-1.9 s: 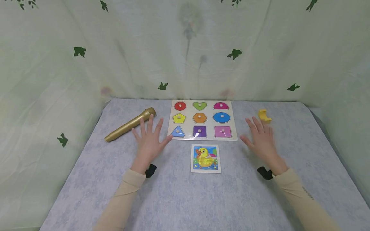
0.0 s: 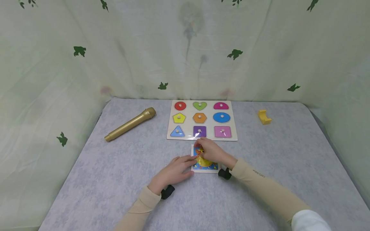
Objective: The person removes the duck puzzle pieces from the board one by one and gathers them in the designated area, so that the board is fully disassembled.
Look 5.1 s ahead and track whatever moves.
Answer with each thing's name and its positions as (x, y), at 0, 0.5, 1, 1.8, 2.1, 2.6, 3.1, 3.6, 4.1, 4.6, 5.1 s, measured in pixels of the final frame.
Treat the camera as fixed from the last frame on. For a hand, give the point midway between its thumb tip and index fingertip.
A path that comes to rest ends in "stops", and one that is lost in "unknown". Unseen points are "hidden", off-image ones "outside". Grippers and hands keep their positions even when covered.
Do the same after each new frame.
blue puzzle piece with orange duck beak: (198, 151) (197, 151) (198, 150) (230, 148) stops
right hand: (192, 152) (191, 151) (190, 148) (224, 143) (224, 146) (224, 146) (206, 148) (196, 151) stops

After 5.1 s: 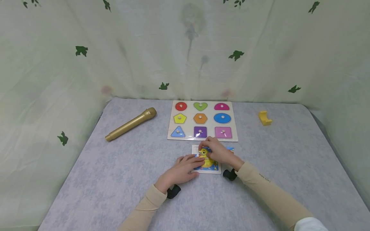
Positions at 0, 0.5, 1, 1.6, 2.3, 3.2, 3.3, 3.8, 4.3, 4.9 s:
puzzle piece with yellow duck head: (205, 151) (212, 148) (240, 148) (240, 152) hidden (241, 152) stops
blue corner puzzle piece with green leaf: (214, 151) (214, 151) (214, 151) (214, 151) (214, 151) (214, 151) (214, 151) (214, 151) (216, 150) (252, 151)
left hand: (196, 167) (196, 167) (196, 168) (196, 168) (200, 167) (204, 168) stops
right hand: (198, 153) (204, 144) (233, 144) (234, 148) (222, 148) (206, 153) (206, 154) (207, 155) (210, 148) (246, 147)

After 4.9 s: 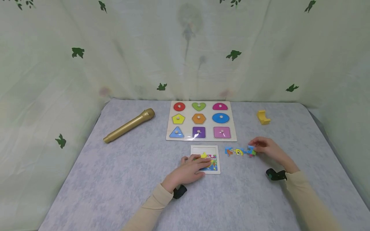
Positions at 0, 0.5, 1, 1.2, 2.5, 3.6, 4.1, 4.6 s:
puzzle piece with pink flower and duck tail: (213, 158) (213, 158) (213, 158) (213, 158) (212, 157) (235, 156) (251, 162) (251, 164)
right hand: (245, 146) (244, 149) (244, 150) (234, 149) (206, 156) (229, 152) (245, 159) (245, 161)

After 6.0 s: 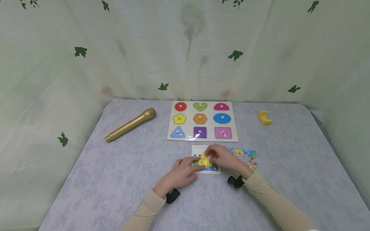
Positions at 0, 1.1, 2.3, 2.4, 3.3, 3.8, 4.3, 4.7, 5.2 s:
yellow duck body puzzle piece: (205, 159) (215, 155) (242, 161) stops
blue and yellow duck chest puzzle piece: (197, 157) (197, 157) (197, 157) (197, 157) (197, 157) (197, 157) (198, 158) (200, 155) (225, 155)
left hand: (196, 171) (196, 171) (196, 170) (196, 170) (189, 170) stops
right hand: (202, 158) (210, 151) (236, 156) (236, 157) (215, 156) (196, 158) (193, 157) (196, 153) (220, 152)

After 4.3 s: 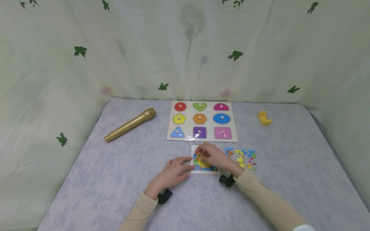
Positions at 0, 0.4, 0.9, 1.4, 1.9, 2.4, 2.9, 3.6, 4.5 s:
blue and yellow duck chest puzzle piece: (198, 158) (200, 155) (224, 155) (230, 161) (230, 162) hidden hidden hidden (230, 162)
blue water corner puzzle piece: (214, 169) (214, 169) (214, 169) (214, 169) (214, 169) (214, 169) (214, 169) (213, 167) (249, 171)
left hand: (187, 170) (187, 170) (187, 170) (187, 170) (187, 170) (191, 170) (199, 174) stops
right hand: (193, 157) (196, 154) (220, 152) (226, 158) (226, 159) (215, 160) (208, 163) (206, 164) (243, 165)

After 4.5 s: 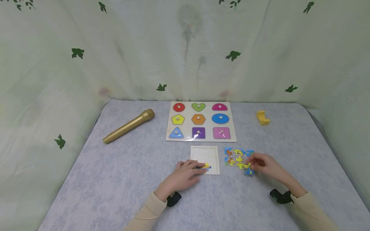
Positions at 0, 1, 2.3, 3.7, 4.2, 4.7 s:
blue water corner puzzle piece: (248, 170) (252, 177) stops
puzzle piece with duck belly and water: (207, 167) (207, 167) (204, 166) (239, 173) stops
left hand: (198, 174) (196, 176) (190, 174) (190, 174) (189, 174) (183, 175)
right hand: (242, 165) (227, 166) (199, 164) (233, 168) (220, 163) (194, 163)

